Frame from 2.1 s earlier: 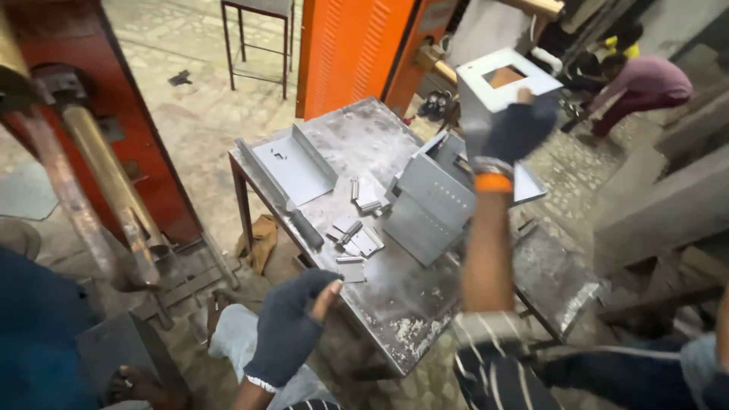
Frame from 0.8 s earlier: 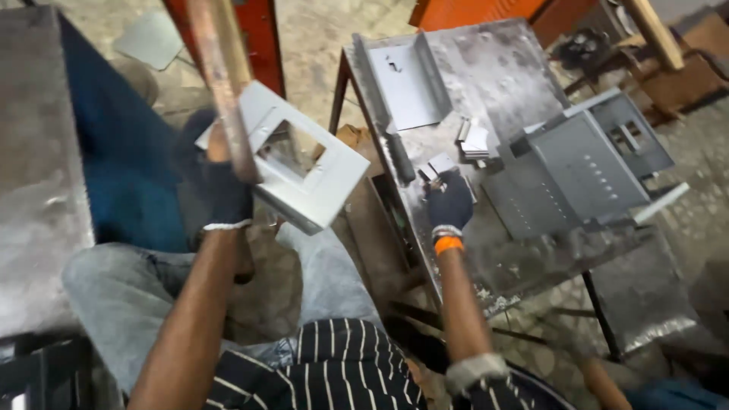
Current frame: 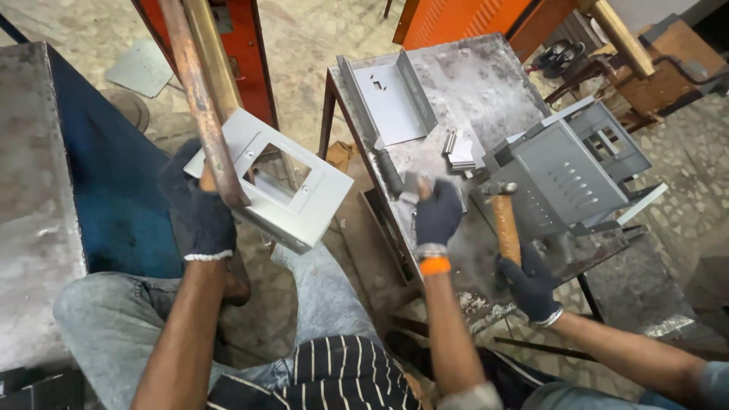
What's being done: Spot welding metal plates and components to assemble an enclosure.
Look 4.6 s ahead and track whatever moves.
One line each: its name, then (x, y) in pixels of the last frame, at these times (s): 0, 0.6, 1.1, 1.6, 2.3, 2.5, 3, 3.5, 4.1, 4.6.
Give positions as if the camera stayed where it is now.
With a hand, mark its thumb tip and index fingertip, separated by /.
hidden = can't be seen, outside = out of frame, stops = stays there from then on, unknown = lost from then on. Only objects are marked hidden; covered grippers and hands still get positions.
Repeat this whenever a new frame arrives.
grey sheet-metal enclosure with window: (273, 182) (290, 194) (283, 199) (293, 202) (294, 205) (294, 206) (304, 206) (312, 196) (251, 182) (245, 174)
small bent metal bracket: (412, 188) (308, 180) (291, 204) hidden hidden hidden hidden hidden hidden hidden
left hand: (217, 151)/(214, 150) (211, 142)/(220, 148) (226, 141)/(232, 147) (214, 146)/(229, 159) (210, 150)/(227, 164) (213, 152)/(228, 169) (214, 160)/(229, 173) (219, 161)/(226, 160) (237, 232)/(200, 191) (240, 231)/(223, 204)
right hand: (419, 182)/(424, 186) (325, 181)/(308, 188) (289, 199)/(278, 193) (284, 211)/(274, 206) (279, 215)/(264, 208) (285, 210)/(269, 205) (316, 194)/(301, 190) (353, 184)/(336, 179) (293, 171)/(275, 161) (277, 162)/(251, 170)

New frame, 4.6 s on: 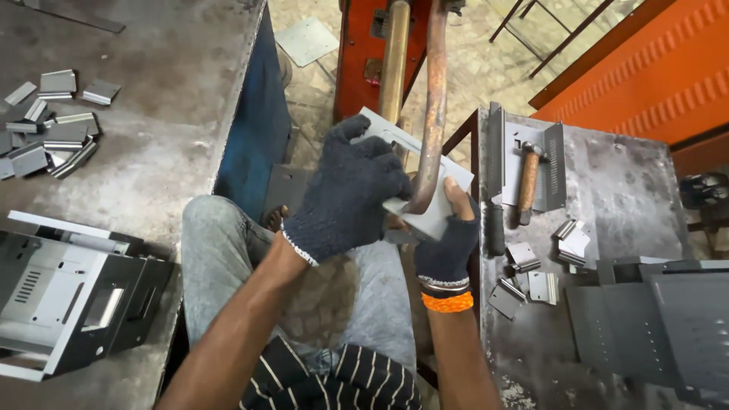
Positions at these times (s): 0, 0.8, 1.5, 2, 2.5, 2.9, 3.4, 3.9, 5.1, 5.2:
grey sheet-metal enclosure with window: (410, 179) (417, 202) (444, 247) (140, 266) (18, 281) (22, 283) (75, 278) stops
grey sheet-metal enclosure with window: (697, 330) (697, 330) (697, 330) hidden hidden hidden hidden outside (422, 306) (425, 267)
left hand: (397, 229)/(401, 201) (399, 229)/(367, 142) (363, 238)/(374, 204) outside outside outside (71, 384)/(85, 374) (347, 255)/(351, 253) (350, 251)/(372, 250) (353, 217)/(376, 219)
right hand: (454, 184)/(423, 180) (472, 199)/(448, 182) (505, 254)/(492, 245) outside/(103, 379) (52, 198)/(74, 223) (62, 216)/(78, 218) (242, 241)/(241, 234) (700, 338)/outside (566, 339)/(502, 306) (517, 307)/(470, 281)

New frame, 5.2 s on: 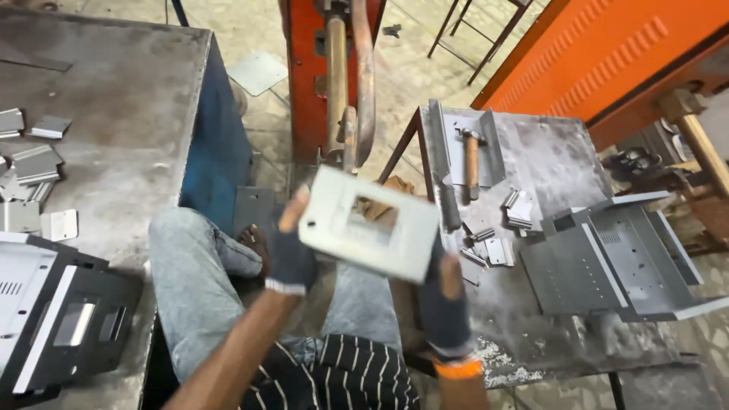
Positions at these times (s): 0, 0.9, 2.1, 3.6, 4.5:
grey sheet-metal enclosure with window: (370, 224) (377, 168) (358, 191) (370, 207) (384, 196)
left hand: (300, 193)/(323, 195) (330, 127)/(336, 136) (332, 124)/(334, 140) (324, 174)/(329, 173) (337, 150)/(339, 164)
right hand: (456, 247)/(417, 237) (467, 232)/(478, 224) (406, 218)/(396, 215) (357, 211)/(348, 206) (374, 201)/(368, 181)

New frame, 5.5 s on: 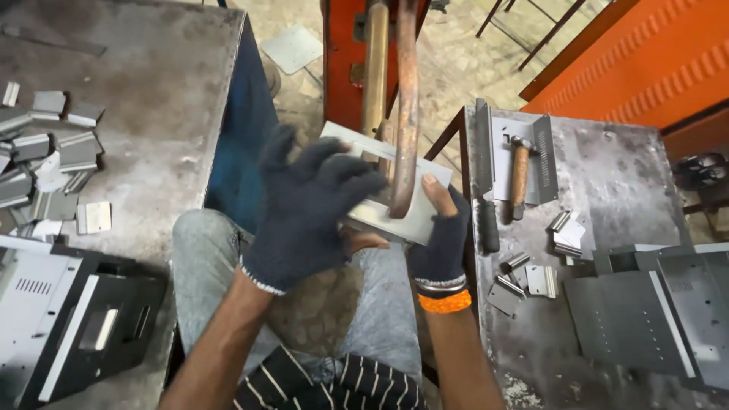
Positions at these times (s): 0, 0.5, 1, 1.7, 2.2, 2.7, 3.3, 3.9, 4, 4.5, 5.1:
grey sheet-metal enclosure with window: (387, 184) (380, 180) (387, 187) (387, 206) (397, 209) (279, 350) outside outside outside outside hidden
left hand: (390, 235)/(374, 183) (373, 232)/(374, 203) (383, 232)/(385, 206) (377, 243)/(328, 146) (386, 239)/(337, 148) (220, 274)/(251, 286) outside outside outside outside (418, 243)/(418, 239)
right hand: (435, 182)/(413, 175) (426, 170)/(405, 169) (434, 177)/(410, 176) (442, 189)/(418, 182) (461, 208)/(458, 187) unknown

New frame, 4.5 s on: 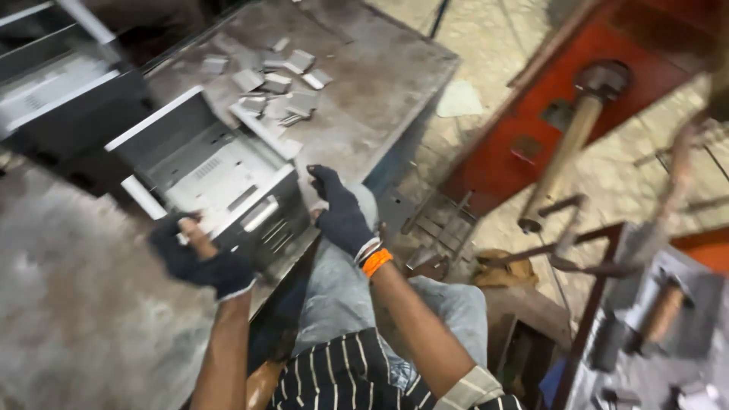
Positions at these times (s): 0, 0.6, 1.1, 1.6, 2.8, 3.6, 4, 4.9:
grey sheet-metal enclosure with window: outside outside outside outside (583, 280) (592, 273) (594, 275) (594, 281)
small bent metal bracket: outside outside outside outside outside (654, 400) outside (622, 323)
left hand: (186, 221)/(204, 222) (581, 336)/(578, 333) outside outside (574, 193)/(592, 225) (620, 216)/(600, 222) (609, 215)/(605, 217) (605, 215)/(596, 222)
right hand: (318, 212)/(313, 167) (624, 394)/(646, 385) outside outside (676, 328)/(654, 308) (636, 400)/(674, 402) outside (621, 342)/(608, 330)

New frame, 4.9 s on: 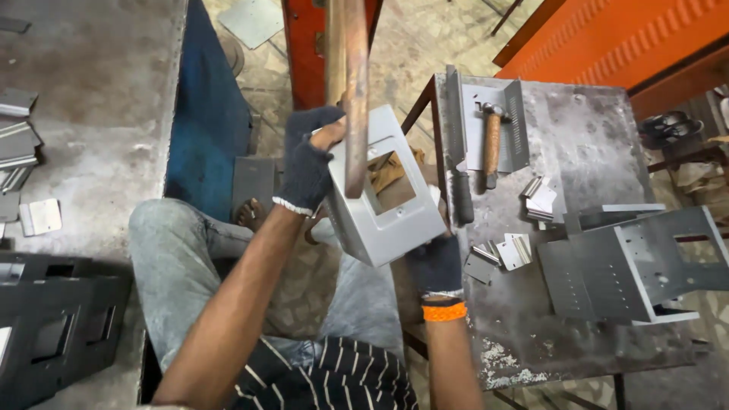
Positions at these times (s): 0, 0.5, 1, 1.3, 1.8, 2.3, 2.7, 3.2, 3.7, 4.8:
grey sheet-metal enclosure with window: (382, 188) (374, 208) (382, 209) (383, 214) (384, 212) (381, 215) (388, 224) (390, 190) (354, 169) (369, 169)
left hand: (340, 126)/(341, 135) (349, 150)/(352, 149) (345, 165)/(346, 154) (342, 169)/(343, 167) (345, 166)/(344, 162) (329, 159)/(338, 159) (360, 168)/(349, 168) (321, 146)/(324, 155) (350, 229)/(338, 177) (342, 216)/(339, 171)
right hand: (446, 213)/(432, 209) (366, 213)/(347, 198) (373, 221)/(365, 198) (367, 225)/(355, 219) (371, 229)/(362, 198) (372, 223)/(369, 198) (375, 208)/(376, 184) (462, 204)/(423, 181) (395, 186)/(386, 170) (412, 166)/(390, 155)

